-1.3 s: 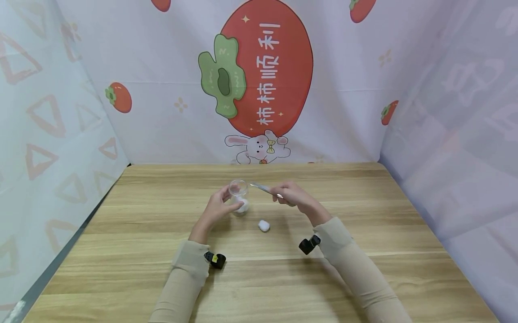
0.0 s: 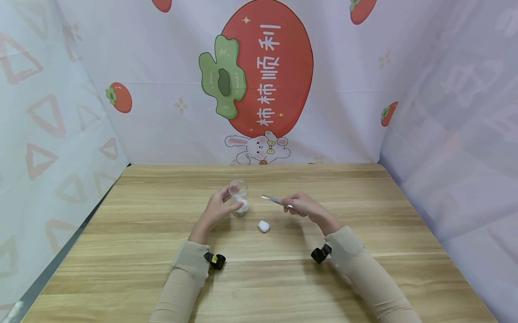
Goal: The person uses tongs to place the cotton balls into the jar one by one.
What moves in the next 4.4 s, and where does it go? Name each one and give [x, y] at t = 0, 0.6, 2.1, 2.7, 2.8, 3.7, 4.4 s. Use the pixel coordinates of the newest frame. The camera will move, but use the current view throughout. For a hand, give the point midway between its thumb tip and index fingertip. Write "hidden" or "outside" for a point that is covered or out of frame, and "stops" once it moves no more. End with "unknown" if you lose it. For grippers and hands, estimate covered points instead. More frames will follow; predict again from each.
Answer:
metal tweezers: [277, 201] [280, 208] [282, 223] [279, 226] [279, 227] [280, 226] [280, 221]
right hand: [283, 208] [286, 215] [289, 229] [287, 232] [287, 232] [288, 231] [288, 228]

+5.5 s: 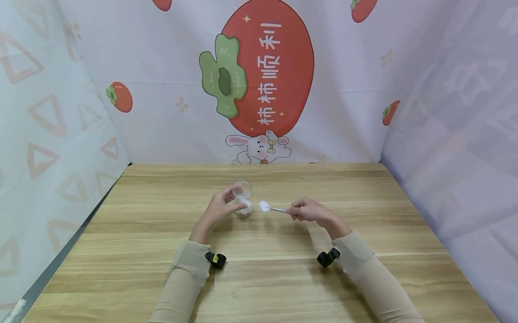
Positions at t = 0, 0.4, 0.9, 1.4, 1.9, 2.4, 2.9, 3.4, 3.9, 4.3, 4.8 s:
metal tweezers: [282, 211] [281, 206] [280, 202] [276, 196] [273, 193] [269, 190] [266, 189] [263, 189] stops
white cotton ball: [265, 206] [263, 203] [262, 197] [259, 191] [255, 187] [250, 185] [247, 183] [244, 184] [243, 184] hidden hidden
right hand: [291, 217] [290, 213] [288, 209] [285, 203] [281, 200] [276, 197] [273, 195] [270, 195] stops

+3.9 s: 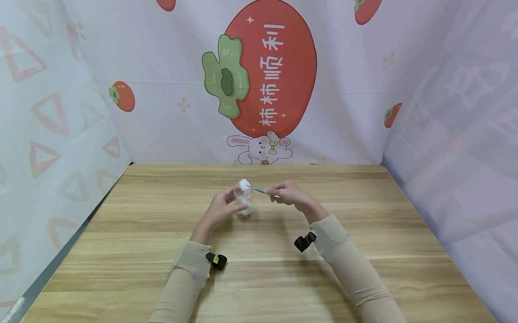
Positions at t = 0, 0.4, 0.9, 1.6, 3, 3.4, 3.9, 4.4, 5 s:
metal tweezers: [263, 190] [262, 190] [263, 191] [267, 193] [275, 195] [278, 194] [283, 195] stops
right hand: [269, 197] [269, 198] [268, 198] [271, 200] [279, 203] [281, 203] [285, 200] stops

